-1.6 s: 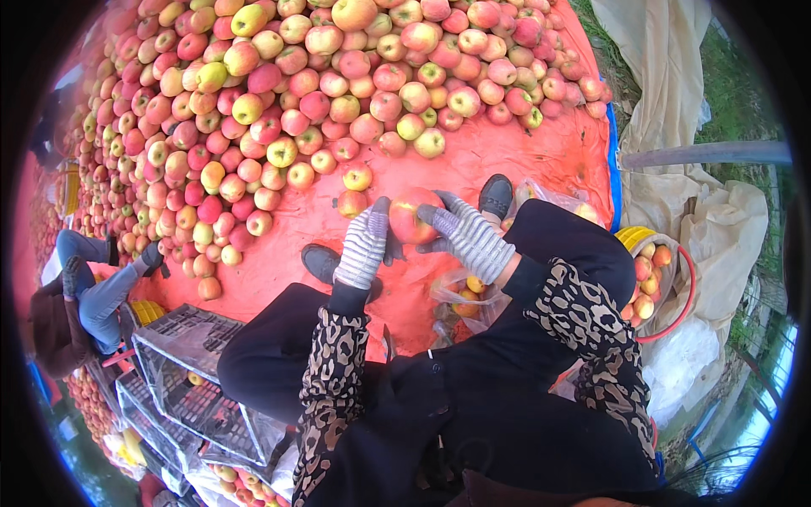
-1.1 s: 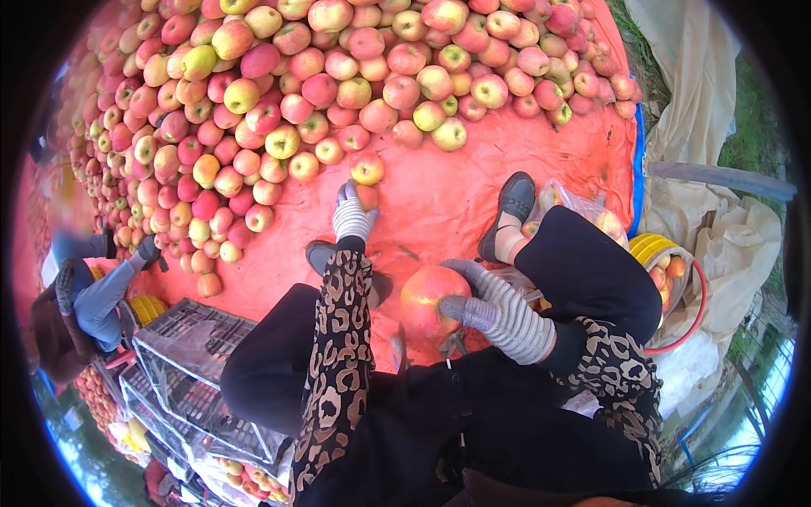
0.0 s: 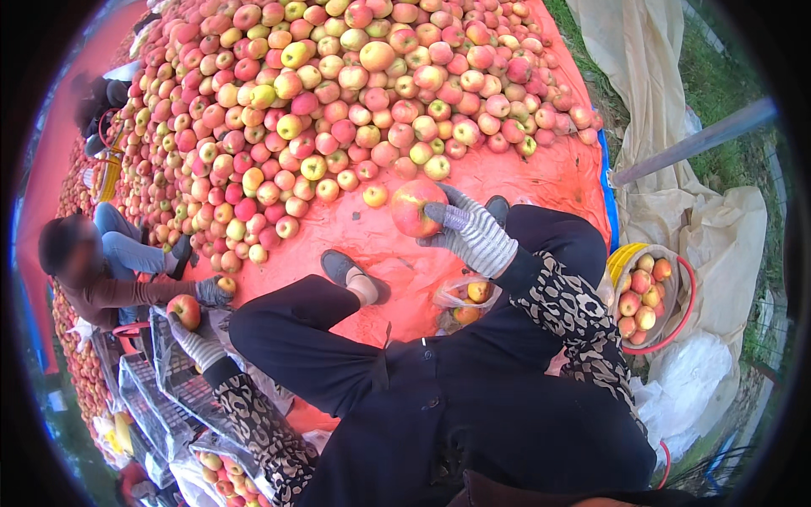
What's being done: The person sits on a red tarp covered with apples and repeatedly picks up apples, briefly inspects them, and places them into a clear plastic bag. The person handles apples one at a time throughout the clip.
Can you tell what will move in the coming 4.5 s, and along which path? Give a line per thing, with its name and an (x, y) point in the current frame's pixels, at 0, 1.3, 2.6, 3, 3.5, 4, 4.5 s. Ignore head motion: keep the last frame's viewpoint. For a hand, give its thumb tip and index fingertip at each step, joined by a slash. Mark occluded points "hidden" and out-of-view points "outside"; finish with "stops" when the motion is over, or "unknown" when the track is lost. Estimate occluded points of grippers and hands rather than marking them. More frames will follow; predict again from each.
red apple: (418, 209) (563, 318) hidden hidden hidden hidden hidden
yellow and red apple: (375, 195) (375, 195) (375, 195) (388, 196) (416, 197) (420, 224) (426, 245)
left hand: (176, 307)/(183, 300) (252, 187)/(242, 165) (388, 212)/(367, 192) (369, 184)/(393, 188) (381, 192)/(425, 193) (397, 221)/(400, 194) (429, 263)/(413, 226)
right hand: (439, 203)/(429, 189) (559, 323)/(573, 306) (457, 234)/(453, 199) (465, 257)/(454, 231) (417, 261)/(407, 207) (451, 197)/(419, 208) (441, 202)/(423, 205)

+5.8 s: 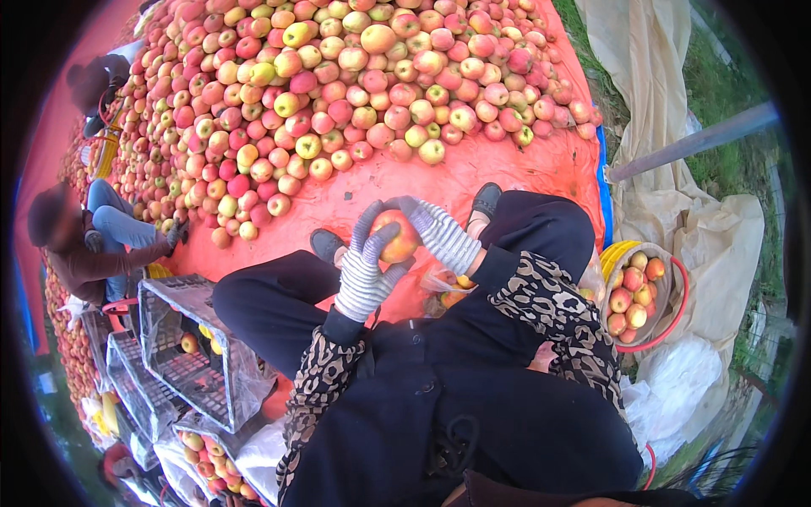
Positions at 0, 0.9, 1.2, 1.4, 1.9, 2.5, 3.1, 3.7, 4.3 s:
yellow and red apple: (393, 237) (392, 226) (399, 220) (387, 226) (172, 333) hidden hidden hidden hidden
yellow-green apple with red blush: (262, 74) (262, 74) (262, 74) (262, 74) (262, 74) (262, 74) (262, 74) (254, 82) (388, 107)
left hand: (408, 260)/(389, 221) (365, 230)/(379, 234) (372, 238)/(379, 228) (378, 243)/(371, 222) (172, 327)/(176, 330) (180, 275)/(166, 270) (274, 93)/(247, 93) (247, 79)/(253, 76) (392, 115)/(370, 78)
right hand: (418, 203)/(397, 207) (411, 195)/(392, 229) (422, 188)/(389, 220) (409, 206)/(391, 208) (399, 248)/(384, 236) (403, 268)/(396, 249) (443, 265)/(435, 252) (448, 253)/(434, 237) (429, 138)/(429, 124)

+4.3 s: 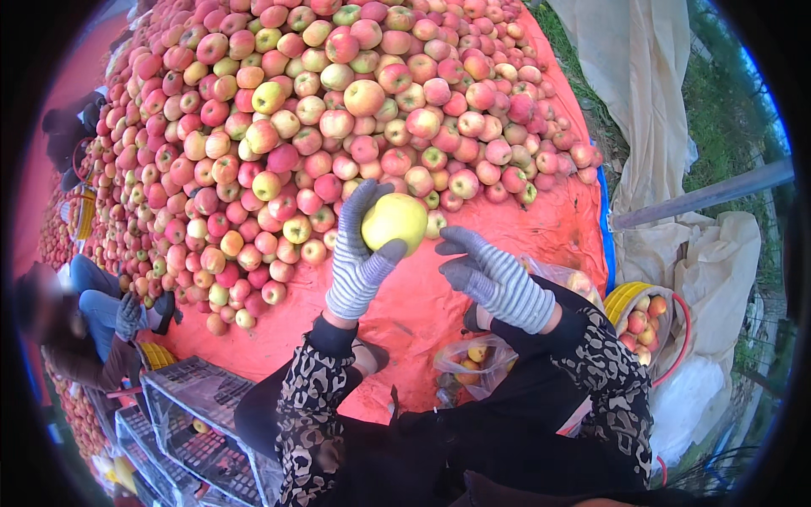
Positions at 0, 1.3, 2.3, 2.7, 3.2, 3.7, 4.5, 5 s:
yellow-green apple with red blush: (394, 223) (460, 286) (435, 330) (453, 345) (568, 355) (590, 376) (552, 371) (577, 350)
red and yellow streaked apple: (262, 136) (255, 157) (373, 349) (178, 426) hidden hidden hidden hidden
clear plastic bag of apples: (558, 289) (558, 289) (558, 289) (558, 289) (558, 289) (558, 289) (568, 364) (540, 348)
left hand: (404, 245)/(368, 184) (274, 169)/(232, 146) (324, 347)/(366, 316) (168, 440)/(172, 410) (222, 432)/(212, 438) (249, 352)/(230, 329) (512, 376)/(503, 360) (495, 367)/(489, 355)
right hand: (452, 274)/(444, 240) (461, 307)/(458, 259) (431, 346)/(435, 265) (483, 313)/(426, 317) (604, 341)/(552, 331) (592, 380)/(602, 358) (561, 369)/(552, 361) (588, 351)/(568, 339)

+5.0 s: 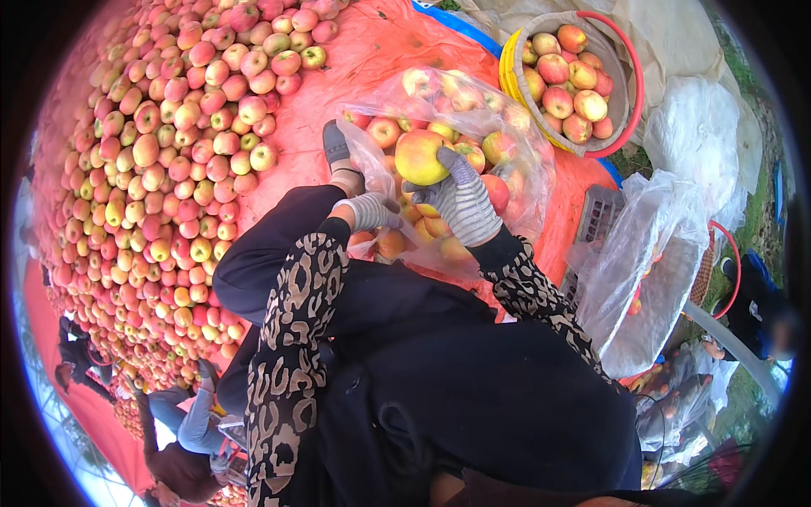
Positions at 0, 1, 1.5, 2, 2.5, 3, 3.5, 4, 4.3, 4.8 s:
yellow-green apple with red blush: (422, 156) (409, 203) (449, 210) (449, 210) (449, 210) (449, 210) (449, 210) hidden hidden hidden
clear plastic bag of apples: (444, 171) (432, 177) (433, 177) (437, 168) (437, 156) (440, 177) (455, 162) (483, 130) (478, 123) (478, 123)
left hand: (397, 224)/(395, 214) (217, 333)/(278, 291) (221, 337)/(276, 279) (220, 313)/(270, 271) (170, 301)/(203, 263) (170, 251)/(283, 191) (327, 267)/(365, 231) (314, 332)/(278, 296) (194, 345)/(182, 335) (230, 382)/(228, 358)
right hand: (444, 147)/(418, 150) (404, 220)/(418, 172) (449, 180)/(460, 141) (526, 90)/(520, 87) (570, 60)/(567, 73) (490, 179)/(480, 140) (520, 136)/(533, 68) (337, 186)/(337, 200) (268, 250)/(266, 237) (294, 268)/(299, 254)

